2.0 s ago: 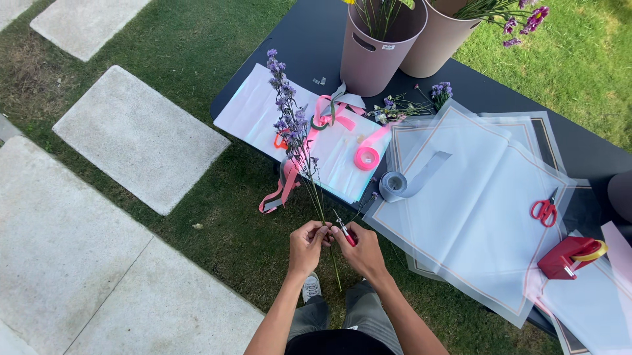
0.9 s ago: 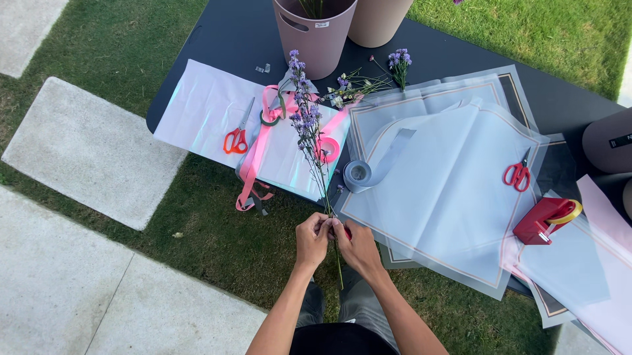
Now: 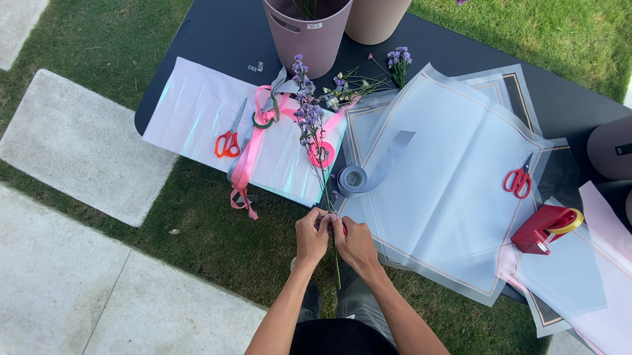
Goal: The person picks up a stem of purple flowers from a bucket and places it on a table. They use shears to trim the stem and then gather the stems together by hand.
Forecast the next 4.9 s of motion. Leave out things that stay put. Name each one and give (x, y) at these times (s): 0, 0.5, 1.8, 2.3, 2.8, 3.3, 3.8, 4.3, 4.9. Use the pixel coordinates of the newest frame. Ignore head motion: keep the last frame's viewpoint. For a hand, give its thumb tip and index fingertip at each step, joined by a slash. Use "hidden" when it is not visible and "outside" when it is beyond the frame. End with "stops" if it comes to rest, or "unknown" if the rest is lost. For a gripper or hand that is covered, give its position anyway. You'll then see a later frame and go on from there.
purple flower stem: (316, 155) (299, 159) (290, 188) (301, 166) (316, 154) (324, 152) (323, 153) (322, 156) (300, 164)
red-handled pruning shears: (342, 226) (346, 218) (320, 236) (325, 237) hidden hidden hidden hidden (357, 222)
left hand: (327, 213)/(331, 219) (312, 219)/(316, 221) (307, 250)/(306, 245) (313, 235)/(314, 232) (327, 221)/(327, 220) (332, 216)/(332, 214) (333, 216)/(333, 214) (332, 214)/(332, 212) (314, 223)/(314, 220)
right hand: (334, 216)/(341, 238) (341, 216)/(340, 238) (304, 234)/(311, 234) (330, 236)/(327, 252) (338, 226)/(343, 250) (342, 223)/(347, 246) (341, 224)/(346, 246) (342, 219)/(344, 244) (345, 218)/(344, 231)

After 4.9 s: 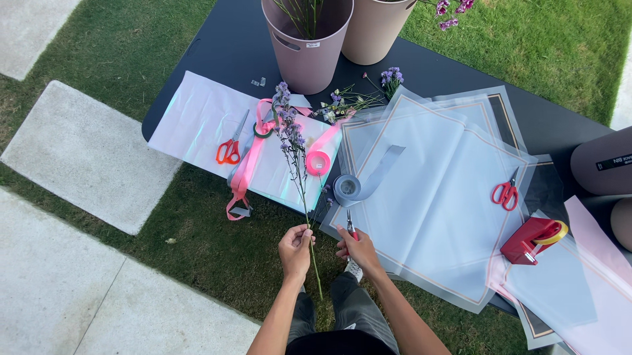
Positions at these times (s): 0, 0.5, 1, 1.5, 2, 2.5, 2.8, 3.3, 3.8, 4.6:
purple flower stem: (297, 173) (307, 182) (294, 182) (295, 174) (299, 167) (320, 169) (334, 162) (326, 158) (291, 185) (316, 194)
red-handled pruning shears: (351, 229) (332, 208) (335, 205) (327, 226) (323, 224) (354, 223) (365, 219) (382, 221) stops
left hand: (308, 230)/(309, 227) (313, 238)/(314, 235) (304, 243)/(306, 238) (305, 244)/(311, 240) (310, 245)/(311, 241) (316, 245)/(320, 236) (330, 245)/(333, 238) (327, 249)/(330, 243) (304, 271)/(305, 264) (300, 280)/(304, 273)
right hand: (338, 225)/(338, 239) (313, 215)/(320, 212) (320, 211)/(329, 210) (311, 232)/(310, 225) (303, 229)/(305, 222) (350, 228)/(355, 226) (358, 227)/(375, 211) (348, 201)/(352, 190) (305, 217)/(305, 215) (310, 227)/(308, 224)

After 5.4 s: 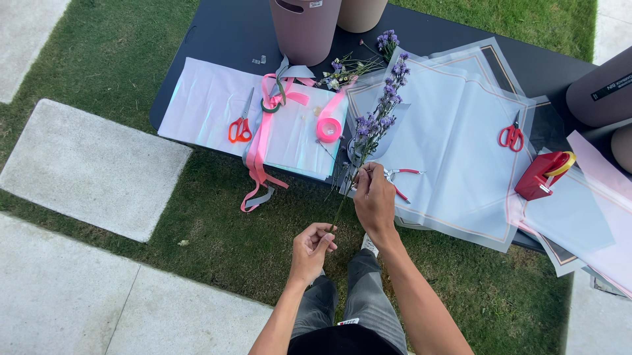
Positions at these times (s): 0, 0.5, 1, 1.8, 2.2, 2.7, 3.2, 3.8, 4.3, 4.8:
purple flower stem: (363, 146) (344, 136) (344, 140) (400, 152) (427, 155) (443, 154) (431, 147) (412, 138) (387, 134) (406, 139)
left hand: (331, 233)/(336, 228) (326, 230)/(330, 224) (329, 232)/(331, 226) (370, 240)/(372, 235) (396, 242)/(396, 237) (408, 240)/(408, 235) (402, 236)/(402, 231) (403, 233)/(403, 226) (396, 229)/(395, 221) (397, 233)/(394, 227)
right hand: (364, 169)/(361, 171) (364, 169)/(367, 168) (344, 172)/(346, 170) (395, 178)/(399, 179) (430, 184)/(439, 176) (446, 185)/(454, 175) (431, 178)/(434, 175) (419, 190)/(418, 191) (430, 202)/(428, 193) (415, 184)/(421, 177)

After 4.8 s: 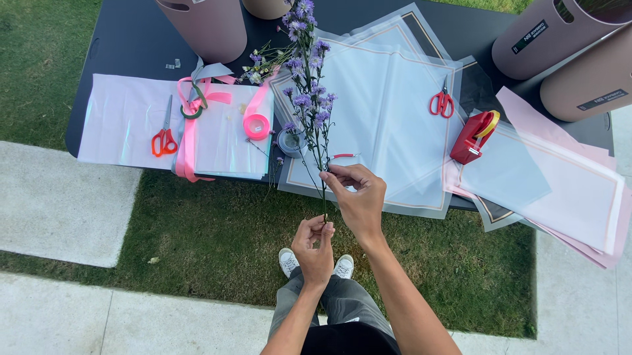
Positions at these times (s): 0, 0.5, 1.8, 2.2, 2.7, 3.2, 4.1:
purple flower stem: (314, 128) (306, 127) (300, 137) (299, 132) (304, 139) (263, 162) (277, 153)
left hand: (326, 223)/(324, 217) (328, 222)/(325, 215) (333, 235)/(331, 228) (327, 225)/(327, 220) (323, 233)/(325, 229) (291, 246)/(293, 242) (280, 203)/(281, 192)
right hand: (324, 175)/(330, 166) (327, 189)/(325, 183) (326, 202)/(324, 208) (325, 215)/(324, 214) (322, 219)/(322, 218) (315, 239)/(309, 233) (310, 236)/(308, 236)

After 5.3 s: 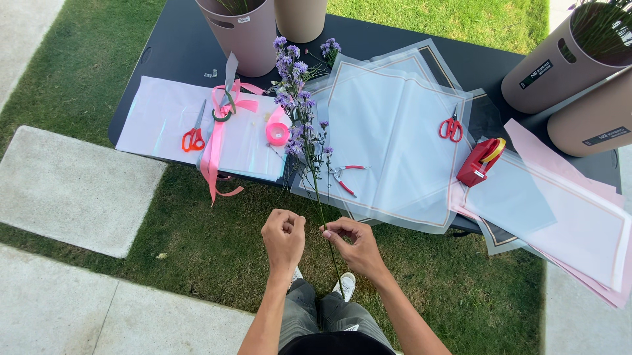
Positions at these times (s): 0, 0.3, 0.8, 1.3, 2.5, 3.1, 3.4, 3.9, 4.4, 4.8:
purple flower stem: (307, 148) (298, 154) (310, 151) (311, 151) (311, 148) (324, 147) (328, 147) (323, 146) (333, 152) (339, 154)
left hand: (299, 218)/(302, 227) (300, 202)/(308, 195) (309, 202)/(311, 202) (308, 205)/(313, 210) (315, 214)/(324, 202) (321, 209)/(324, 210) (324, 210)/(328, 208) (324, 207)/(327, 203) (324, 213)/(325, 207) (332, 217)/(339, 207)
right hand: (322, 232)/(321, 234) (320, 238)/(318, 240) (322, 238)/(321, 241) (322, 239)/(320, 241) (323, 234)/(318, 236) (332, 209)/(333, 201) (329, 205)/(325, 201) (328, 205)/(323, 204) (329, 210)/(329, 203) (334, 213)/(334, 212)

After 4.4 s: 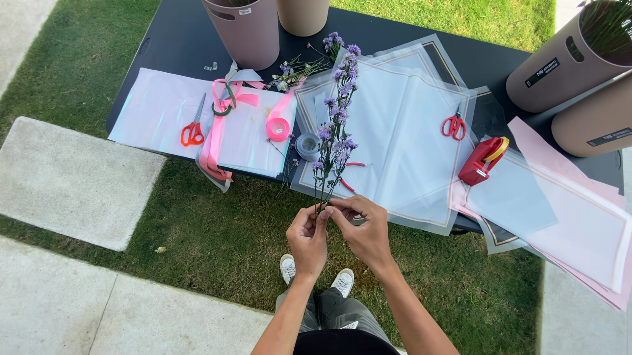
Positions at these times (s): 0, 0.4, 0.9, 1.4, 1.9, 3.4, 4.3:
purple flower stem: (333, 150) (339, 152) (329, 150) (354, 163) (373, 169) (338, 160) (364, 169)
left hand: (323, 212)/(324, 205) (330, 216)/(338, 205) (328, 218)/(334, 206) (334, 224)/(340, 211) (352, 232)/(354, 221) (331, 227)/(337, 228) (341, 234)/(345, 234)
right hand: (328, 209)/(328, 202) (333, 211)/(333, 210) (342, 228)/(340, 228) (350, 227)/(349, 221) (359, 220)/(358, 220) (355, 243)/(358, 236) (356, 218)/(356, 216)

